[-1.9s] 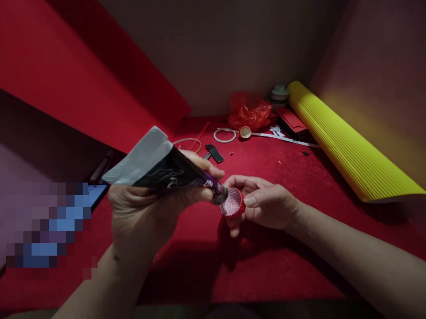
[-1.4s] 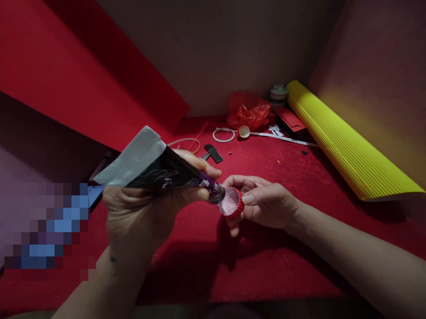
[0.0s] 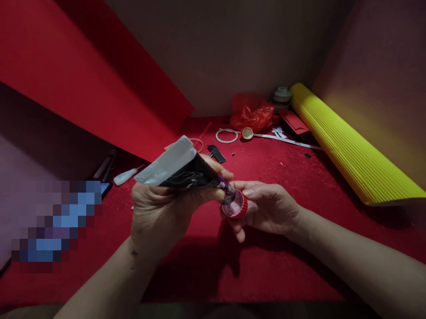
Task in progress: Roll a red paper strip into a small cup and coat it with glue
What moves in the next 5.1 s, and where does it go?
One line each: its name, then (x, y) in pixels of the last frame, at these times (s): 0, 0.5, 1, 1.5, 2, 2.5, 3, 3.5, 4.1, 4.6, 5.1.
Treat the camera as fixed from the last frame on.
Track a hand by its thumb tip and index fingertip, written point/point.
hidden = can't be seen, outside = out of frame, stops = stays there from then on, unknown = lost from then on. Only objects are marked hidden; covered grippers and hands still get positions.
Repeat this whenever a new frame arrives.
black and purple glue tube: (187, 173) (183, 171) (182, 170) (189, 172) (187, 178) (182, 177) (181, 175) (185, 177) (179, 162) stops
small red rolled paper cup: (234, 204) (236, 204) (236, 203) (238, 203) (238, 202) (238, 201) (239, 200) (239, 200) (236, 193) (231, 193) (230, 192)
left hand: (229, 183)/(224, 174) (228, 182)/(223, 171) (232, 185)/(223, 173) (236, 186)/(231, 173) (238, 190)/(233, 174) (234, 188)/(229, 175) (237, 189)/(228, 173) (234, 187)/(226, 173) (226, 173)/(221, 165) (224, 174)/(220, 168) (221, 177)/(217, 165)
right hand: (245, 196)/(226, 193) (247, 197)/(228, 195) (248, 195)/(228, 196) (248, 195)/(228, 195) (247, 194)/(229, 193) (248, 193)/(230, 195) (245, 190)/(232, 196) (240, 190)/(227, 190) (238, 181)/(226, 191) stops

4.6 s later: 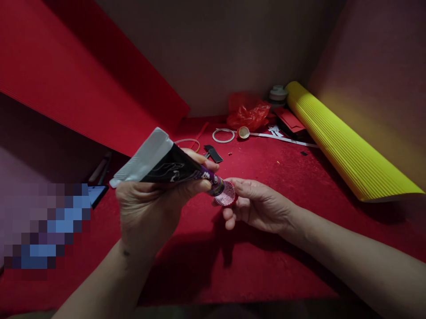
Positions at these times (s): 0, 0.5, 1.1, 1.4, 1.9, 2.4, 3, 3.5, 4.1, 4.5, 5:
black and purple glue tube: (168, 165) (170, 165) (173, 165) (178, 171) (172, 167) (169, 169) (170, 174) (178, 177) (177, 177) (163, 172) (163, 173)
left hand: (215, 175)/(209, 170) (212, 178)/(207, 167) (212, 178)/(209, 165) (213, 177)/(211, 171) (214, 171)/(214, 170) (216, 174)/(210, 170) (221, 174)/(214, 172) (223, 181)/(220, 176) (221, 181)/(217, 171) (215, 176)/(208, 167) (213, 178)/(208, 168)

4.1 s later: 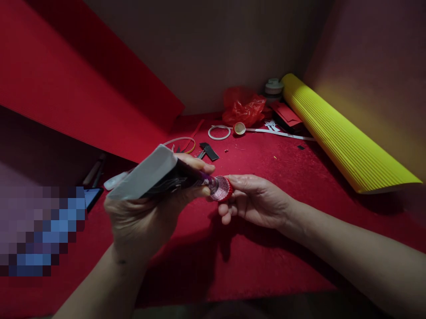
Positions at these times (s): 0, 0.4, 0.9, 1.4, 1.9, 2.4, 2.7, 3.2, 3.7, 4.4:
black and purple glue tube: (166, 178) (149, 173) (150, 174) (145, 170) (147, 168) (147, 168) (137, 166) (140, 165) (147, 168) (156, 168)
left hand: (214, 180)/(208, 170) (207, 175)/(199, 166) (205, 177)/(199, 166) (200, 176)/(199, 163) (202, 176)/(201, 165) (201, 174)/(197, 165) (197, 175)/(194, 164) (201, 171)/(194, 161) (202, 176)/(199, 165) (207, 176)/(202, 168)
right hand: (227, 181)/(220, 189) (228, 181)/(219, 190) (227, 180)/(219, 190) (228, 178)/(219, 188) (227, 179)/(214, 182) (228, 179)/(217, 182) (229, 179)/(215, 178) (235, 187)/(212, 177) (235, 186)/(214, 183) (236, 188)/(214, 182)

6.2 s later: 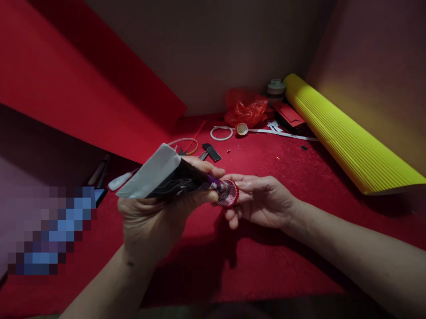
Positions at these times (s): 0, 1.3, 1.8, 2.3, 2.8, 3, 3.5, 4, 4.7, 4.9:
black and purple glue tube: (172, 178) (162, 173) (156, 172) (159, 172) (149, 169) (149, 169) (151, 168) (168, 174) (172, 176) (177, 178)
left hand: (223, 187)/(217, 172) (212, 179)/(205, 173) (207, 176)/(207, 172) (209, 180)/(206, 173) (203, 178)/(200, 168) (202, 177)/(199, 166) (208, 175)/(201, 164) (214, 180)/(210, 172) (218, 183)/(215, 172) (219, 186)/(218, 176)

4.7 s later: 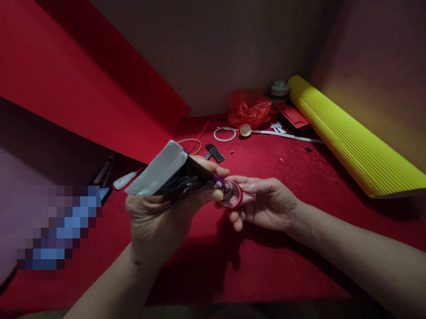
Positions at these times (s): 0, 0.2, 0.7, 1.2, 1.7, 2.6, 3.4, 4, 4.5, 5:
black and purple glue tube: (179, 176) (183, 178) (166, 172) (174, 176) (160, 173) (175, 179) (157, 174) (148, 169) (153, 169) (173, 178)
left hand: (224, 183)/(221, 173) (224, 187)/(225, 176) (216, 175)/(214, 168) (221, 184)/(218, 172) (212, 181)/(212, 168) (225, 184)/(220, 171) (215, 178)/(209, 170) (208, 177)/(204, 168) (211, 176)/(210, 164) (222, 184)/(219, 172)

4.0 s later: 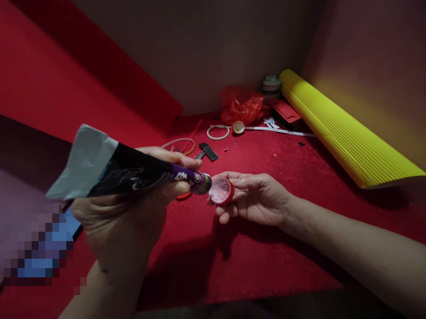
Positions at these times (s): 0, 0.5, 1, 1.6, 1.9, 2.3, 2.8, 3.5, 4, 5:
black and purple glue tube: (118, 171) (125, 170) (152, 179) (148, 178) (155, 180) (142, 177) (139, 176) (154, 179) (146, 177) (143, 177)
left hand: (191, 176)/(182, 166) (194, 175)/(189, 162) (207, 183)/(199, 170) (209, 184)/(197, 169) (208, 186)/(199, 170) (200, 183)/(193, 168) (199, 182)/(193, 167) (205, 183)/(198, 169) (203, 182)/(194, 170) (202, 180)/(196, 172)

